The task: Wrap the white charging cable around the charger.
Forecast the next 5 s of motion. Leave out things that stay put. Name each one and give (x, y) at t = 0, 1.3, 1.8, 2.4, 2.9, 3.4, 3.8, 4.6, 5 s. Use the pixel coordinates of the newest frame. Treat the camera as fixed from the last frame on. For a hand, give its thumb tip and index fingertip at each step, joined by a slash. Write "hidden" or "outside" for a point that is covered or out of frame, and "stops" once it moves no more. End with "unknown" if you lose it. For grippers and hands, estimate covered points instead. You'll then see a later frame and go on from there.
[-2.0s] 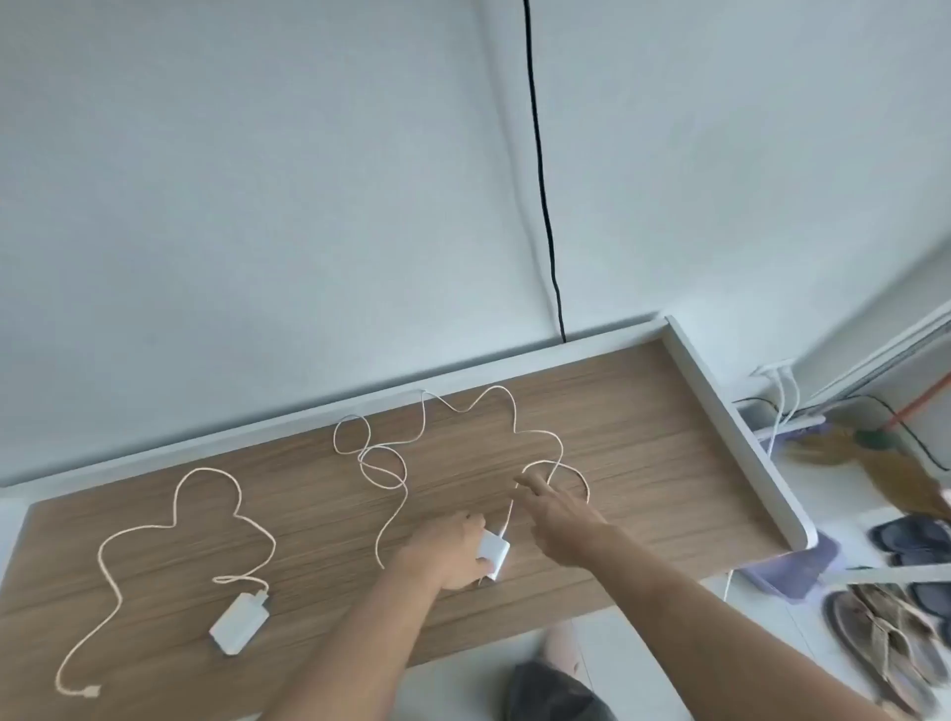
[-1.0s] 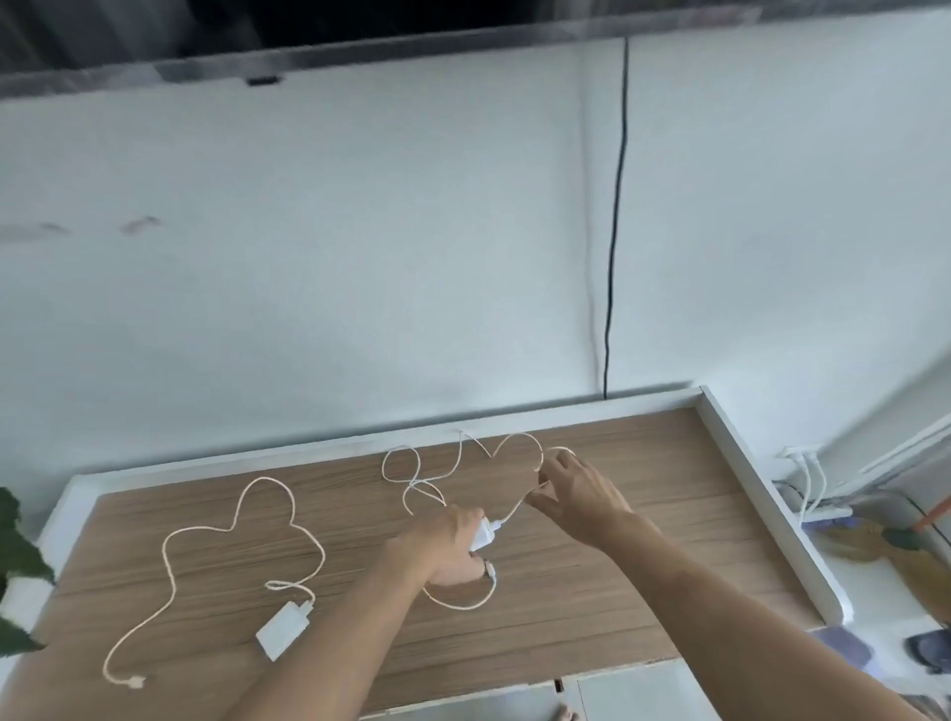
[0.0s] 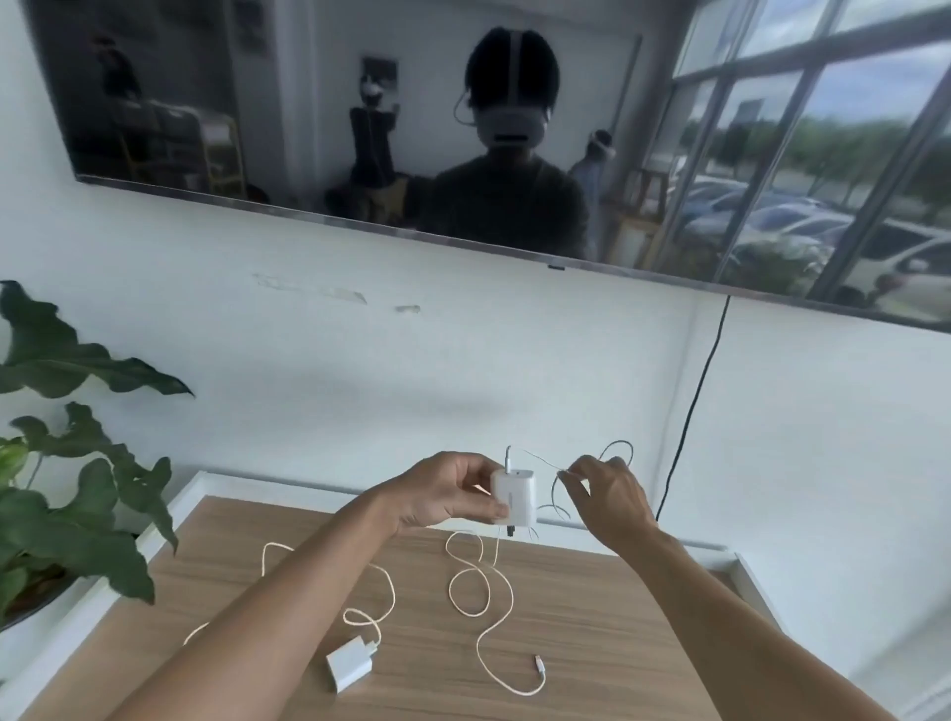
white charger with cable: (514, 498) (375, 405) (447, 479) (448, 396) (407, 384) (449, 423) (481, 442) (443, 347) (429, 371)
left hand: (499, 517)/(510, 490) (378, 420)/(376, 402) (437, 496)/(448, 468) (439, 412)/(443, 389) (406, 396)/(409, 377) (450, 438)/(456, 420) (473, 461)/(485, 425) (445, 373)/(444, 339) (427, 390)/(430, 367)
right hand: (566, 474)/(576, 482) (456, 477)/(451, 479) (485, 370)/(485, 363) (486, 441)/(481, 457) (470, 505)/(461, 496) (483, 387)/(480, 400) (494, 386)/(506, 390) (515, 463)/(515, 498) (525, 475)/(526, 485)

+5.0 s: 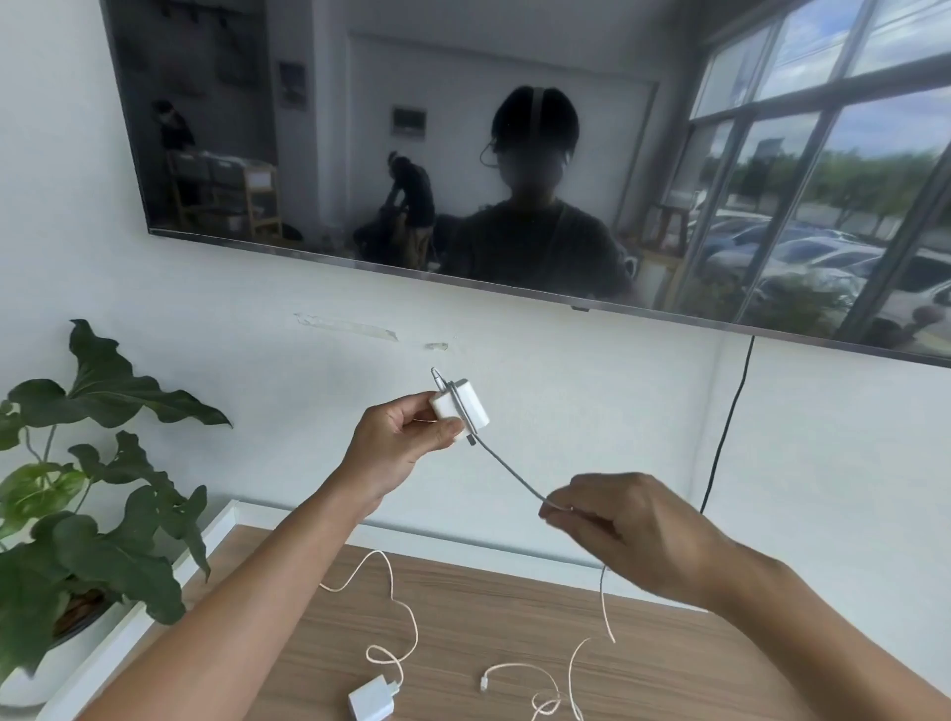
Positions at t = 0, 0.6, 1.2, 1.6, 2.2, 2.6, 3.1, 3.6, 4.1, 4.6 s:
white charger with cable: (461, 409) (500, 470) (526, 465) (482, 402) (481, 441) (505, 487) (540, 483) (498, 422) (483, 441) (519, 480)
left hand: (458, 426)/(461, 404) (496, 485)/(505, 464) (510, 478)/(531, 448) (473, 417)/(484, 405) (481, 447)/(487, 434) (498, 498)/(505, 481) (520, 491)/(538, 468) (488, 436)/(496, 424) (481, 448)/(482, 441) (522, 493)/(523, 478)
right hand: (554, 513)/(555, 522) (540, 415)/(530, 417) (541, 429)/(547, 448) (534, 492)/(523, 517) (526, 496)/(556, 516) (528, 450)/(529, 451) (551, 447)/(563, 467) (538, 508)/(533, 543) (532, 517)/(565, 542) (541, 423)/(534, 436)

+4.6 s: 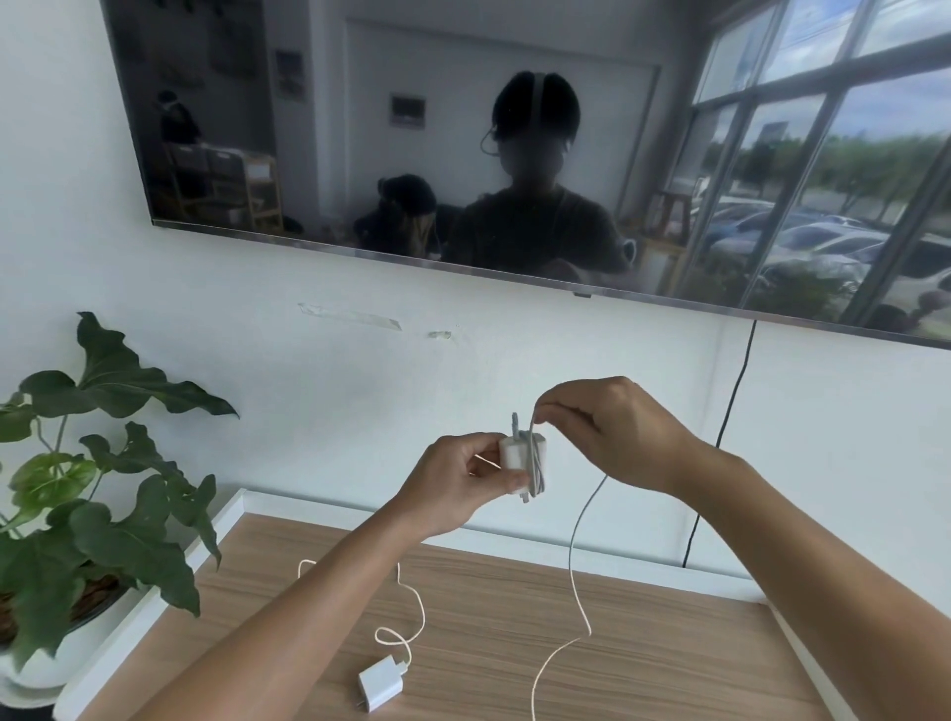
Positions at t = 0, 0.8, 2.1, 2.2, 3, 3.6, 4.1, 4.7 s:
white charger with cable: (523, 462) (550, 453) (522, 470) (532, 479) (504, 397) (483, 417) (521, 459) (554, 479)
left hand: (527, 476)/(527, 461) (538, 468)/(549, 439) (521, 483)/(526, 469) (525, 493)/(534, 472) (509, 418)/(507, 402) (484, 428)/(485, 415) (525, 472)/(526, 459) (536, 495)/(553, 470)
right hand: (545, 406)/(538, 420) (575, 434)/(573, 456) (549, 431)/(543, 448) (547, 430)/(546, 440) (557, 488)/(556, 528) (555, 480)/(576, 505) (560, 402)/(549, 424) (583, 431)/(599, 444)

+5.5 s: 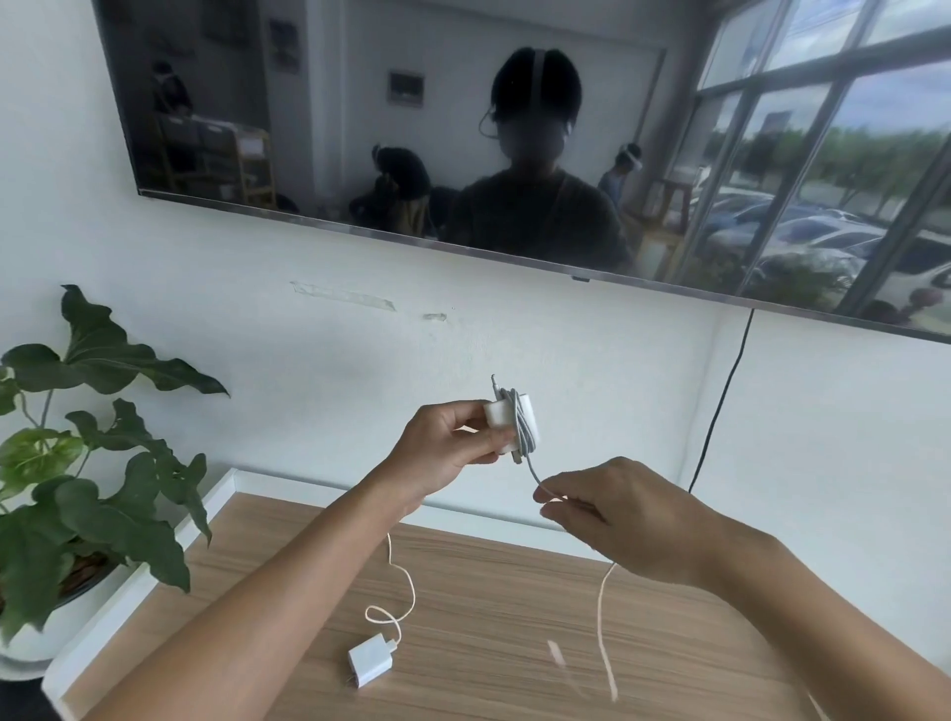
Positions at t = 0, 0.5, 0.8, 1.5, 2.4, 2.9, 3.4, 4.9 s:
white charger with cable: (513, 422) (528, 465) (539, 492) (559, 480) (490, 417) (516, 466) (553, 498) (532, 420)
left hand: (509, 432)/(513, 424) (525, 477)/(527, 465) (533, 508)/(539, 492) (543, 495)/(563, 461) (483, 424)/(489, 415) (516, 479)/(516, 468) (538, 509)/(550, 486) (528, 432)/(531, 419)
right hand: (548, 498)/(566, 515) (561, 457)/(560, 461) (554, 463)/(573, 449) (567, 462)/(585, 490) (550, 540)/(585, 566) (564, 432)/(555, 442) (570, 428)/(583, 431) (577, 483)/(608, 507)

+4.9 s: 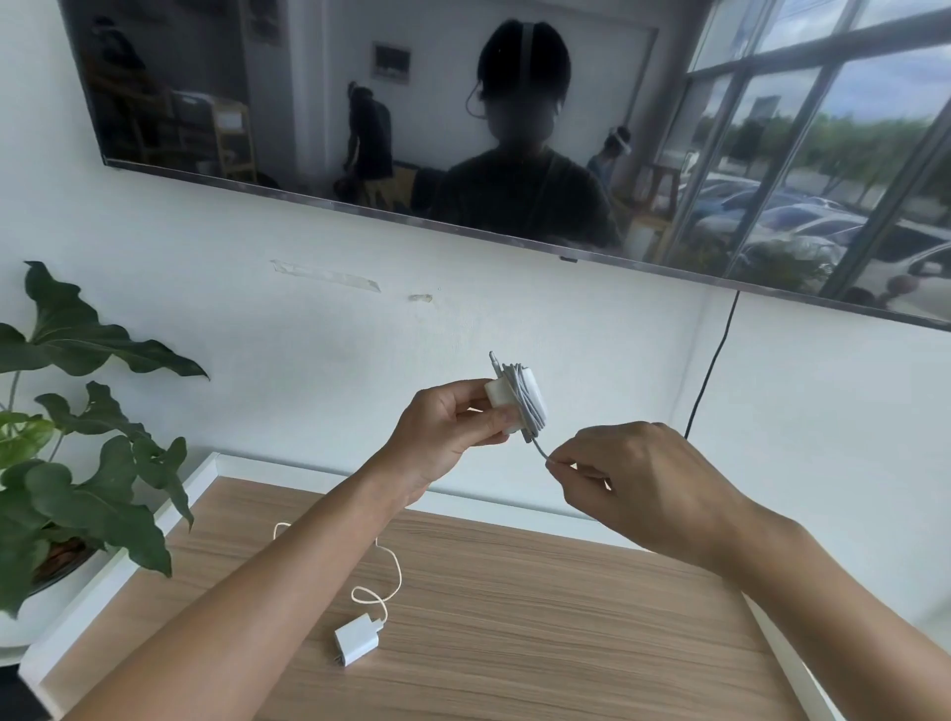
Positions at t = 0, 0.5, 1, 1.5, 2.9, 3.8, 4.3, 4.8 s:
white charger with cable: (517, 400) (514, 413) (516, 395) (525, 399) (506, 415) (523, 431) (535, 440) (544, 436)
left hand: (513, 412)/(516, 400) (521, 429)/(517, 408) (521, 419)/(501, 399) (527, 421)/(511, 397) (508, 427)/(505, 413) (513, 431)/(521, 427) (522, 431)/(523, 424) (527, 398)/(532, 410)
right hand: (562, 462)/(592, 486) (555, 433)/(563, 438) (572, 402)/(605, 380) (580, 405)/(569, 408) (531, 419)/(545, 391) (555, 459)/(534, 399) (548, 466)/(548, 410) (553, 464)/(560, 408)

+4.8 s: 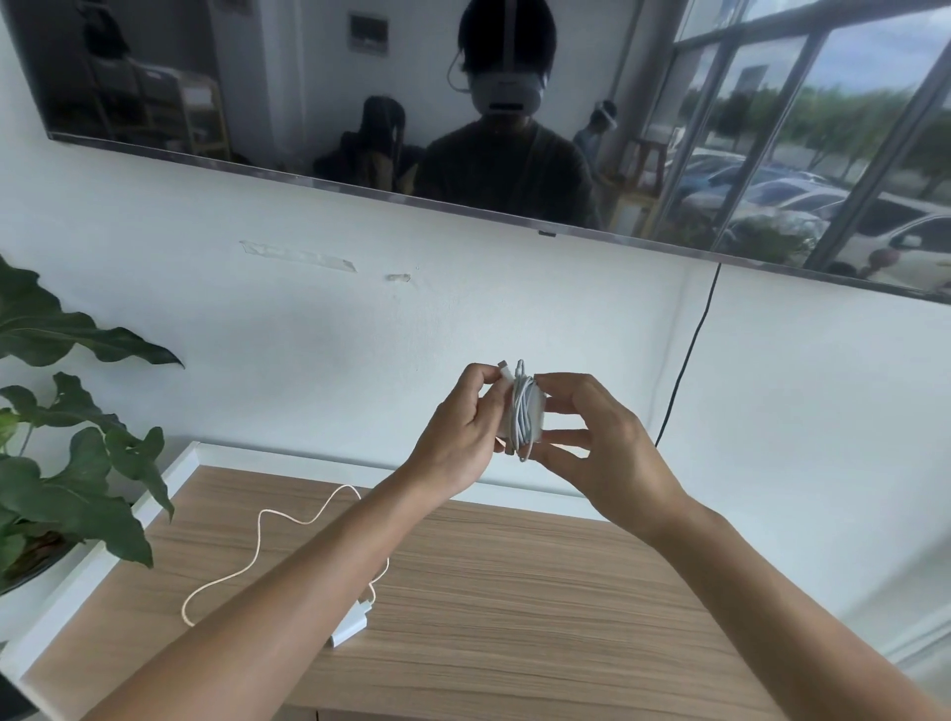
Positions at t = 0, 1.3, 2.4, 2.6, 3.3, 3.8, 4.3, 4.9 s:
white charger with cable: (522, 415) (516, 443) (537, 443) (545, 448) (558, 453) (552, 449) (551, 459) (543, 467)
left hand: (504, 377)/(509, 389) (501, 403)/(506, 413) (559, 448)/(540, 417) (547, 441)/(543, 422) (548, 420)/(544, 428) (546, 417)/(555, 427) (560, 437)/(545, 412) (538, 441)/(539, 434)
right hand: (530, 442)/(537, 385) (537, 465)/(526, 405) (552, 472)/(554, 438) (556, 479)/(567, 441) (562, 485)/(578, 447) (563, 480)/(572, 439) (563, 473)/(568, 438) (563, 497)/(564, 457)

